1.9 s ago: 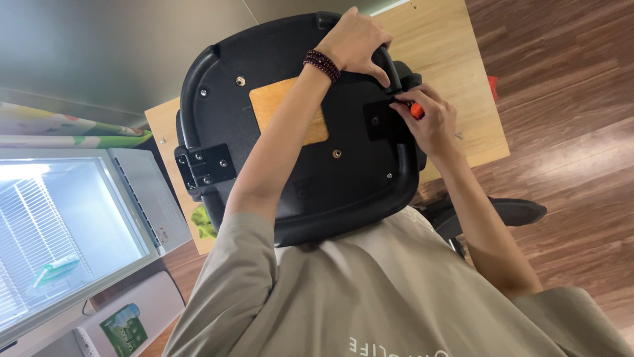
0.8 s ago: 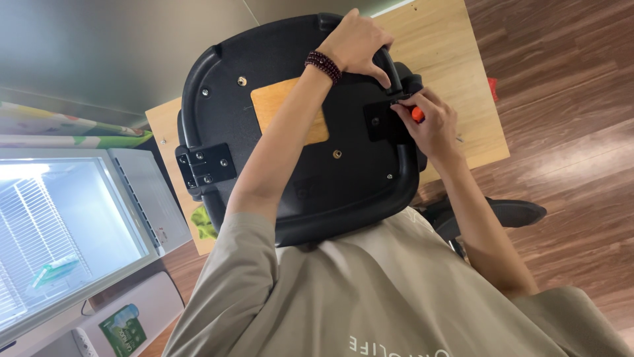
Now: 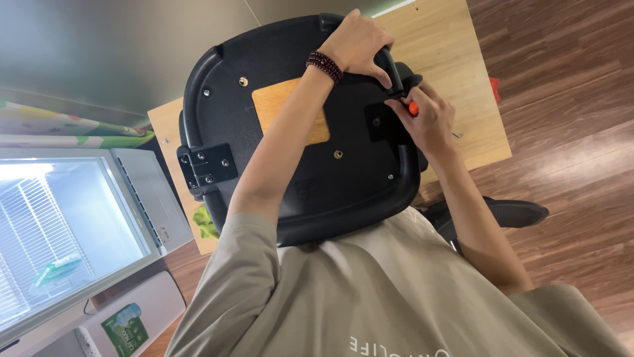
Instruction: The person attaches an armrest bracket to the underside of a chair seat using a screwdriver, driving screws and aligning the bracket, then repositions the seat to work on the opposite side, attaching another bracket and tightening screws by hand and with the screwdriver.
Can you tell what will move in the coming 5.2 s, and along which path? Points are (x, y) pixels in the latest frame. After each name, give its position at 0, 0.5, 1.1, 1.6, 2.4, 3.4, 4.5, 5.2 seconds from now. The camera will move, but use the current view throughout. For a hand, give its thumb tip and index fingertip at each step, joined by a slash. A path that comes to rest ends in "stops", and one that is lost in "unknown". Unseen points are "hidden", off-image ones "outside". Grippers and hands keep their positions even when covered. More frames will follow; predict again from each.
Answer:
orange and blue screwdriver: (413, 108) (417, 108) (455, 88) (453, 83) (456, 82) (434, 86) (430, 86) (428, 98)
right hand: (388, 103)/(411, 108) (393, 105)/(402, 99) (469, 78)/(482, 70) (473, 71)/(482, 64) (477, 68)/(485, 64) (423, 92)/(437, 61) (447, 85)/(451, 64) (426, 95)/(434, 79)

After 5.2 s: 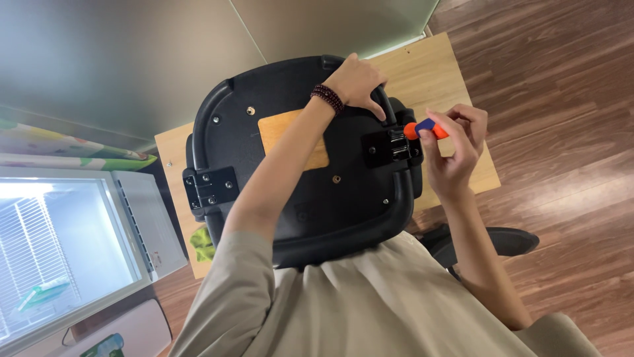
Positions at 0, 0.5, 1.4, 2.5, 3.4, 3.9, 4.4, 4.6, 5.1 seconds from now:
orange and blue screwdriver: (423, 129) (421, 124) (408, 118) (421, 114) (419, 113) (423, 111) (414, 113) (416, 113) (417, 105)
right hand: (421, 127)/(427, 112) (426, 129)/(437, 94) (419, 119)/(423, 92) (420, 110)/(433, 88) (419, 112)/(428, 96) (429, 109)/(444, 78) (430, 109)/(428, 75) (417, 111)/(423, 91) (418, 104)/(427, 82)

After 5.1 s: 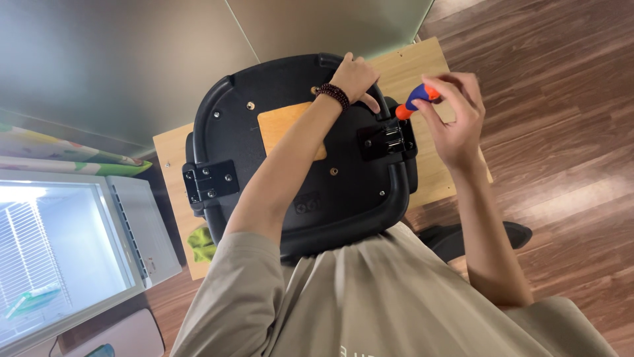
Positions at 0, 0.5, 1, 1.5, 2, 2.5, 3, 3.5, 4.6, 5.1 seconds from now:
left hand: (377, 113)/(367, 83) (376, 106)/(365, 83) (376, 113)/(362, 85) (377, 113)/(364, 83) (378, 101)/(366, 82) (378, 112)/(367, 83) (379, 114)/(367, 83) (380, 113)/(366, 82) (377, 97)/(366, 81) (378, 113)/(367, 83)
right hand: (415, 100)/(423, 78) (407, 108)/(422, 81) (422, 109)/(433, 65) (421, 107)/(421, 78) (421, 106)/(421, 80) (429, 96)/(435, 69) (417, 102)/(428, 77) (418, 103)/(442, 94) (411, 102)/(431, 95) (411, 111)/(430, 97)

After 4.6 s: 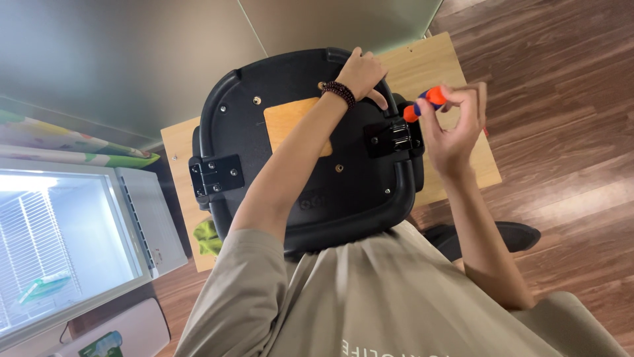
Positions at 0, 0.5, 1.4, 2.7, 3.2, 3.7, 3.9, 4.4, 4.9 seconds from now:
left hand: (384, 94)/(374, 77) (385, 110)/(375, 79) (384, 111)/(377, 82) (384, 112)/(378, 82) (384, 112)/(377, 84) (383, 111)/(376, 82) (385, 109)/(376, 81) (375, 124)/(378, 77) (380, 122)/(378, 75)
right hand: (420, 99)/(441, 92) (420, 108)/(439, 94) (432, 112)/(436, 82) (417, 98)/(428, 63) (418, 111)/(421, 86) (420, 113)/(439, 79) (416, 123)/(423, 89) (415, 113)/(427, 84) (417, 106)/(437, 77)

